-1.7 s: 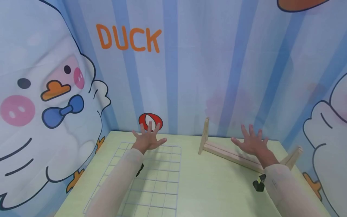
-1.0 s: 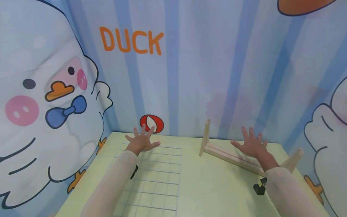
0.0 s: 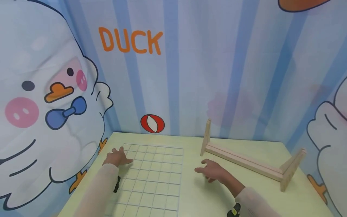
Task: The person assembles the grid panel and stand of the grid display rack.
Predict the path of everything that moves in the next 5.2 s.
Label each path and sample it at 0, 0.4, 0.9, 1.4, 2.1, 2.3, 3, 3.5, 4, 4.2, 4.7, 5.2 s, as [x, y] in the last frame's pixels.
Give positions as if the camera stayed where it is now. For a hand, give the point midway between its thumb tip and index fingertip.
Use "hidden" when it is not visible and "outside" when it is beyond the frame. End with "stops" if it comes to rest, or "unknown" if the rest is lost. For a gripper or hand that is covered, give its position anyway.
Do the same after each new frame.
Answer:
white wire grid panel: [146, 180] [146, 180] [146, 180] [148, 179] [148, 180] [149, 180] [153, 167] [154, 155] [158, 137] [159, 131] [161, 119] [163, 114]
left hand: [131, 151] [131, 155] [129, 155] [125, 158] [125, 161] [125, 159] [126, 145] [128, 133] [128, 119] [129, 113] [129, 103] [129, 100]
right hand: [197, 162] [187, 178] [180, 184] [179, 184] [179, 185] [179, 185] [182, 173] [187, 160] [190, 144] [193, 139] [196, 129] [196, 123]

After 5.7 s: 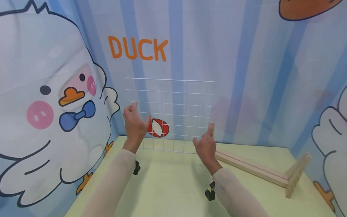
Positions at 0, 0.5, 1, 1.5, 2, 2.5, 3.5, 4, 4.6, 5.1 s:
white wire grid panel: [169, 118] [170, 115] [168, 116] [168, 118] [165, 117] [160, 117] stops
left hand: [145, 108] [168, 116] [169, 116] [169, 119] [166, 118] [161, 117] stops
right hand: [200, 128] [200, 126] [199, 126] [199, 129] [200, 130] [224, 131] [285, 145] [289, 152] [295, 154] [294, 151]

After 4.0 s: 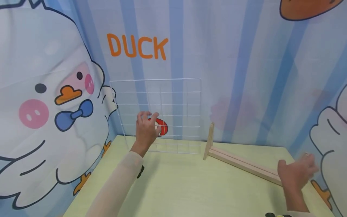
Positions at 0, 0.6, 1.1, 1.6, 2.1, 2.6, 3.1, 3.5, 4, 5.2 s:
white wire grid panel: [159, 118] [160, 118] [159, 118] [160, 118] [162, 117] [165, 117] [165, 117] [166, 116] [169, 114] [195, 92]
wooden rack stand: [247, 166] [247, 166] [245, 165] [240, 163] [233, 161] [222, 159] [213, 158] [205, 157] [198, 156] [197, 156]
left hand: [160, 119] [161, 119] [160, 119] [161, 119] [163, 118] [166, 119] [166, 118] [167, 117] [170, 114] [192, 96]
right hand: [288, 154] [294, 156] [293, 154] [285, 149] [274, 144] [260, 139] [249, 137] [240, 135] [233, 134] [232, 134]

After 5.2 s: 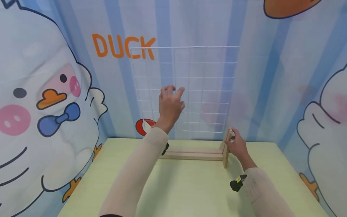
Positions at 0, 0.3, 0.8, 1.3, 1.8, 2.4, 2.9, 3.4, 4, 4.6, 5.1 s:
white wire grid panel: [184, 92] [191, 89] [194, 89] [195, 94] [197, 96] [194, 98] [196, 97] [197, 92] stops
left hand: [182, 95] [187, 94] [190, 93] [191, 96] [193, 100] [192, 102] [194, 101] [194, 97] stops

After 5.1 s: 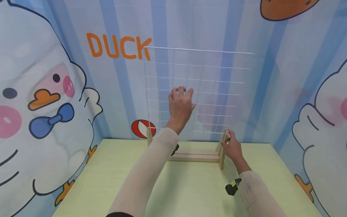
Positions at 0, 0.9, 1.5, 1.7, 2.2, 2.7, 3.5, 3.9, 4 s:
white wire grid panel: [195, 94] [194, 97] [190, 101] [189, 103] [190, 107] [190, 112] [190, 116] [191, 111] [190, 111]
left hand: [191, 98] [190, 100] [188, 104] [188, 106] [188, 109] [188, 114] [187, 117] [188, 114] [188, 114]
right hand: [221, 133] [220, 133] [220, 133] [221, 133] [221, 133] [220, 133] [222, 132] [225, 108] [225, 102]

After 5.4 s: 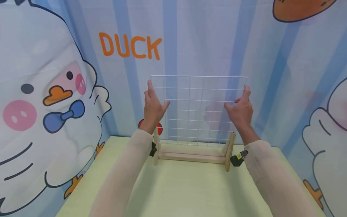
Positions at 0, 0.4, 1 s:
white wire grid panel: [196, 113] [196, 114] [196, 122]
right hand: [231, 94] [231, 96] [230, 104]

